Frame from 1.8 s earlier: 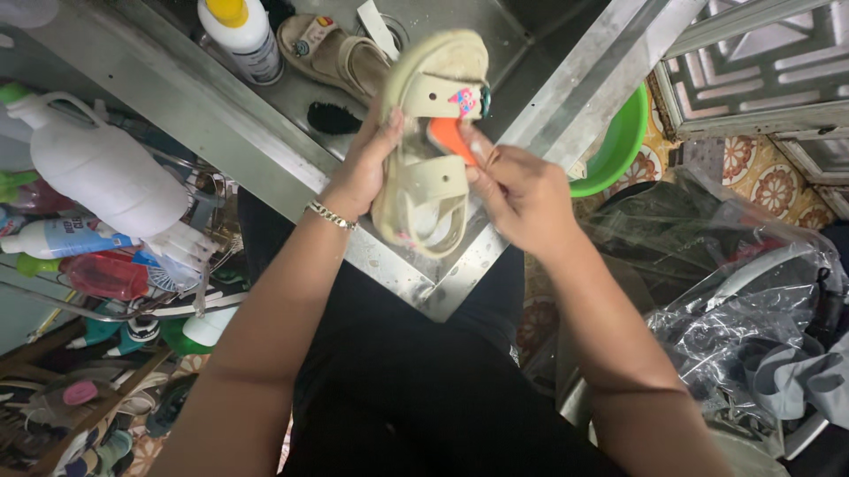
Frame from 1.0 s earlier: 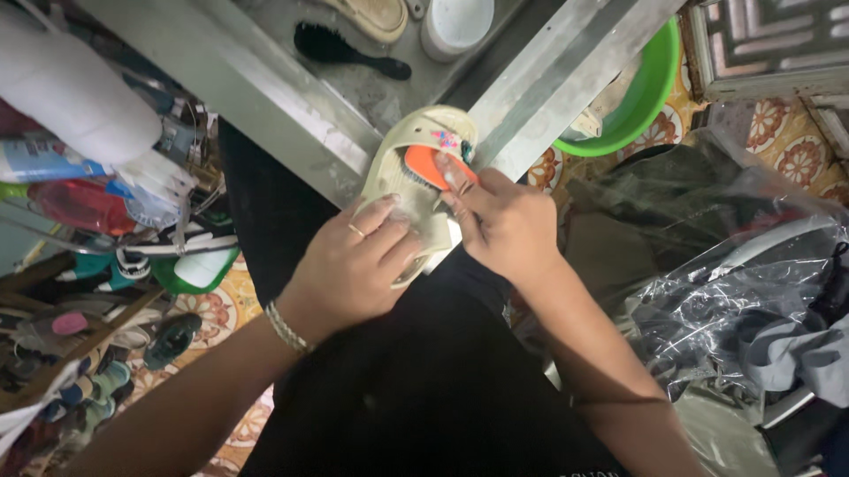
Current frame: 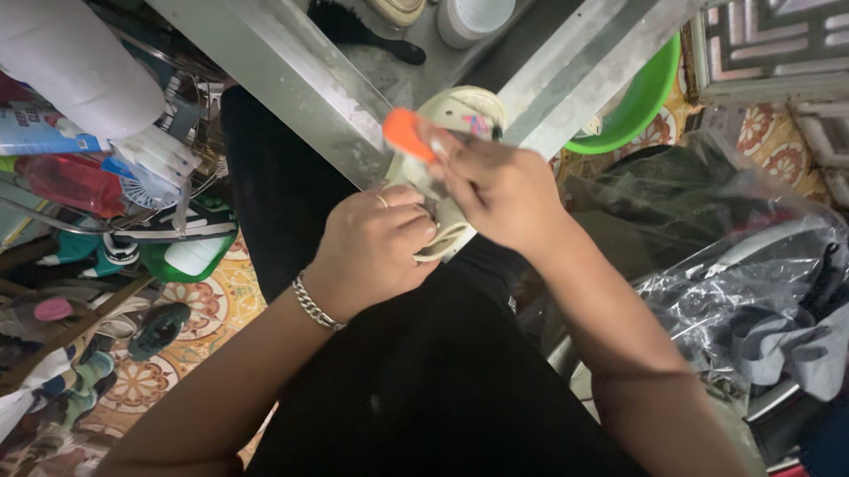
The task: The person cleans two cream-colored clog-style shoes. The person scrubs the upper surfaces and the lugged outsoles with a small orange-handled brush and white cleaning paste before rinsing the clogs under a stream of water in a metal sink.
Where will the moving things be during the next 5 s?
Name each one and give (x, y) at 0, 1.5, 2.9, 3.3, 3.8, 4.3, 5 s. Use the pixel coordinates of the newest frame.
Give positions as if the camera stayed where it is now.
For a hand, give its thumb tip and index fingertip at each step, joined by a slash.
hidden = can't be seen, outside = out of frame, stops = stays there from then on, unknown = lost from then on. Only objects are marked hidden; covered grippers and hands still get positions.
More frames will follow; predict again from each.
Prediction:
cream clog sandal with charms: (440, 179) (439, 172) (445, 174) (434, 165) stops
small orange-handled scrub brush: (417, 138) (450, 151) (502, 128) (511, 126) (468, 97) (506, 122) (501, 123)
left hand: (445, 245)/(423, 243) (444, 243)/(426, 235) (416, 220)/(427, 196) (421, 223)/(431, 197) (413, 231)/(429, 205) (417, 228)/(438, 193) (414, 234)/(425, 205)
right hand: (443, 174)/(432, 133) (459, 185)/(457, 139) (515, 152)/(520, 135) (517, 152)/(515, 109) (492, 148)/(487, 100) (514, 153)/(509, 109) (513, 152)/(512, 102)

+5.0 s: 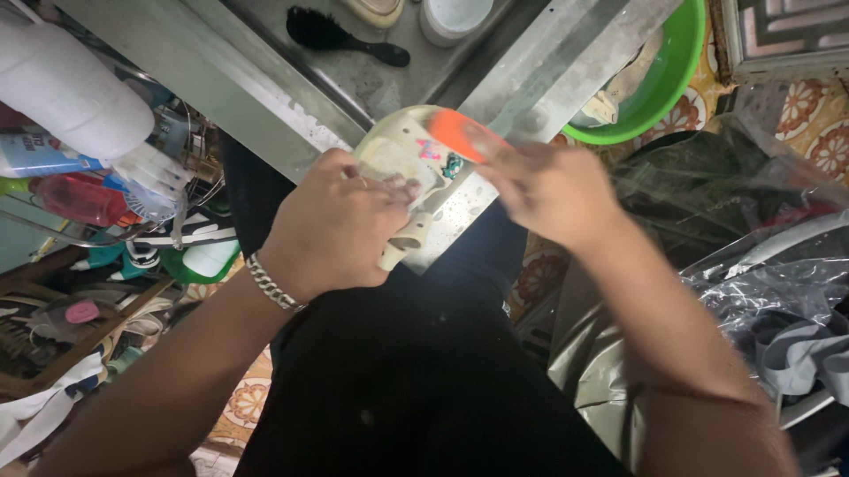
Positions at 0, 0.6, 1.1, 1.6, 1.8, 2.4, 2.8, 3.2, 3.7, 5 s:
cream clog sandal with charms: (401, 180) (401, 181) (406, 185) (375, 150) (324, 76) (363, 134) (375, 145) (373, 148) (380, 150) (387, 160)
small orange-handled scrub brush: (460, 136) (430, 110) (466, 147) (475, 12) (451, 18) (517, 89) (402, 165) (424, 146) (400, 262) (433, 250)
left hand: (380, 250)/(392, 221) (390, 245)/(398, 230) (384, 258)/(385, 238) (383, 202)/(349, 151) (348, 167)/(299, 121) (341, 217)/(325, 170) (347, 204)/(351, 120) (337, 199)/(337, 136) (344, 189)/(352, 132) (426, 231)/(410, 182)
right hand: (475, 165)/(468, 116) (467, 157)/(456, 108) (484, 182)/(478, 142) (485, 42)/outside (469, 35)/(463, 15) (516, 123)/(520, 65) (429, 164)/(415, 139) (438, 168)/(427, 131) (426, 245)/(409, 228) (456, 271)/(450, 215)

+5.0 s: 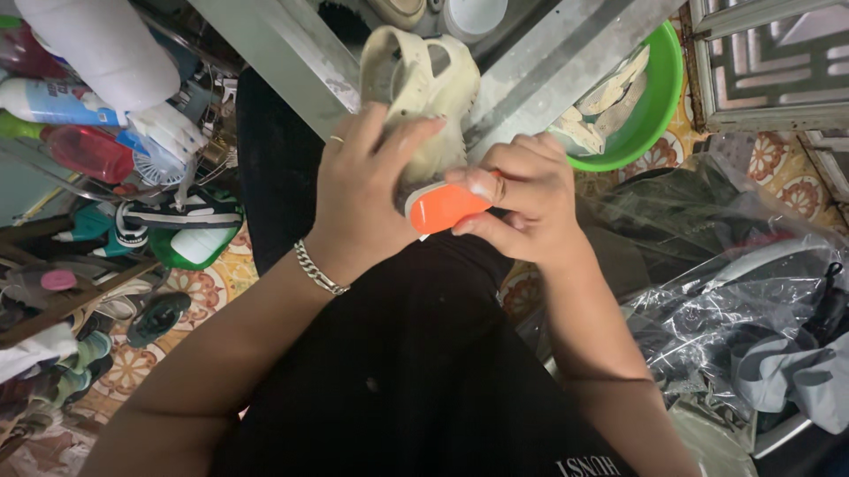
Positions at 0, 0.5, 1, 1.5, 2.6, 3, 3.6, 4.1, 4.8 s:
cream clog sandal with charms: (422, 106) (417, 121) (419, 117) (446, 152) (468, 107) (471, 103) (482, 93) (476, 88) (459, 53)
small orange-handled scrub brush: (451, 204) (498, 158) (456, 208) (568, 121) (536, 118) (511, 141) (504, 147) (533, 86) (465, 110)
left hand: (447, 184)/(443, 123) (430, 197)/(431, 132) (450, 203)/(434, 135) (446, 190)/(429, 71) (494, 10)/(468, 21) (506, 10)/(484, 14) (495, 0)/(484, 5) outside outside
right hand: (470, 227)/(471, 171) (479, 198)/(483, 143) (465, 227)/(466, 186) (556, 164)/(571, 104) (526, 152)/(572, 88) (511, 175)/(553, 118) (523, 164)/(559, 101) (515, 125)/(539, 78) (482, 136)/(507, 91)

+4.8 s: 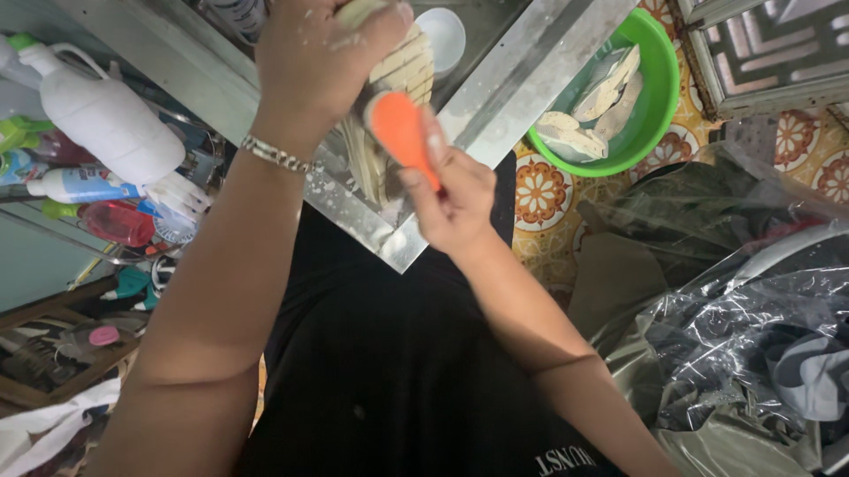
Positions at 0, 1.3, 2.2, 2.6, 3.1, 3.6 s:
cream clog sandal with charms: (387, 90) (382, 121) (382, 119) (382, 118) (380, 114) (385, 105)
small orange-handled scrub brush: (402, 138) (439, 117) (442, 124) (441, 127) (439, 120) (414, 172)
left hand: (405, 16)/(381, 8) (371, 21)/(367, 19) (377, 15)/(365, 12) (371, 16)/(359, 11) (370, 2)/outside (369, 6)/(345, 18)
right hand: (422, 159)/(436, 116) (430, 146)/(454, 103) (438, 152)/(460, 115) (432, 163)/(452, 123) (435, 148)/(455, 107) (432, 181)/(445, 141)

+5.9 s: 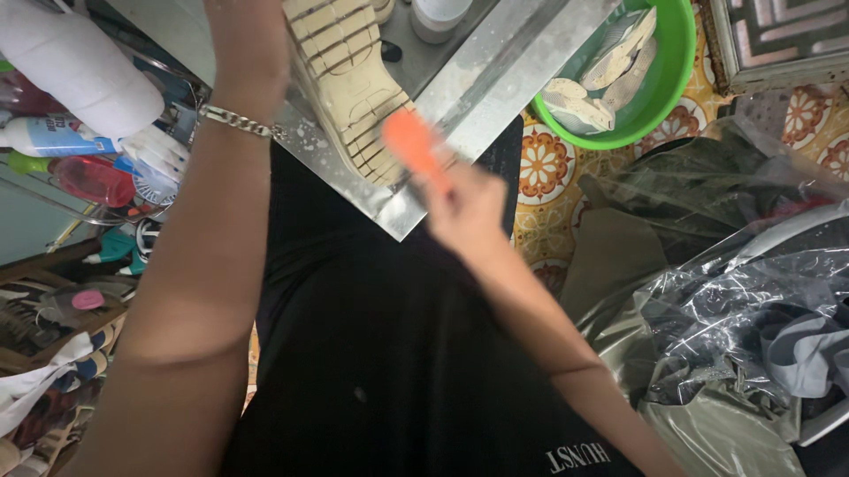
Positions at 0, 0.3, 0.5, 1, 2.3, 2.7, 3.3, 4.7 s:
cream clog sandal with charms: hidden (331, 80) (324, 86) (332, 106) outside outside outside outside
small orange-handled scrub brush: (417, 148) (493, 121) (427, 162) (413, 174) outside stops
right hand: (419, 170)/(425, 147) (491, 146)/(515, 109) (429, 184)/(442, 145) (424, 191)/(416, 181) outside outside outside outside

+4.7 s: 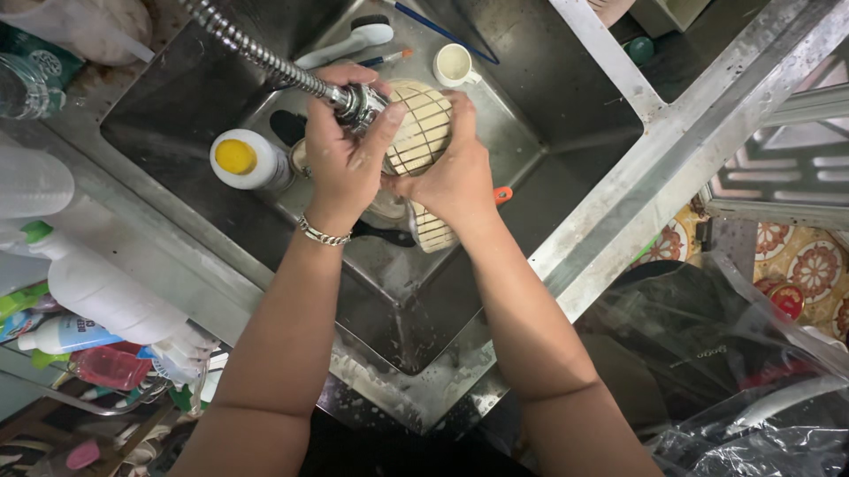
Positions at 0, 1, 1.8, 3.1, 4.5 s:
cream clog sandal with charms: (418, 152) (456, 117) (434, 131) (440, 174) (464, 112)
chrome faucet spray head on flexible hose: (361, 106) (334, 129) (353, 133) (362, 121) (334, 134)
left hand: (401, 108)/(369, 76) (378, 109)/(355, 105) (390, 110)/(370, 103) (407, 121)/(376, 76) (351, 101)/(350, 99)
right hand: (383, 178)/(448, 91) (504, 91)/(493, 81) (437, 138)/(422, 122) (438, 163)/(410, 160) (509, 84)/(459, 76)

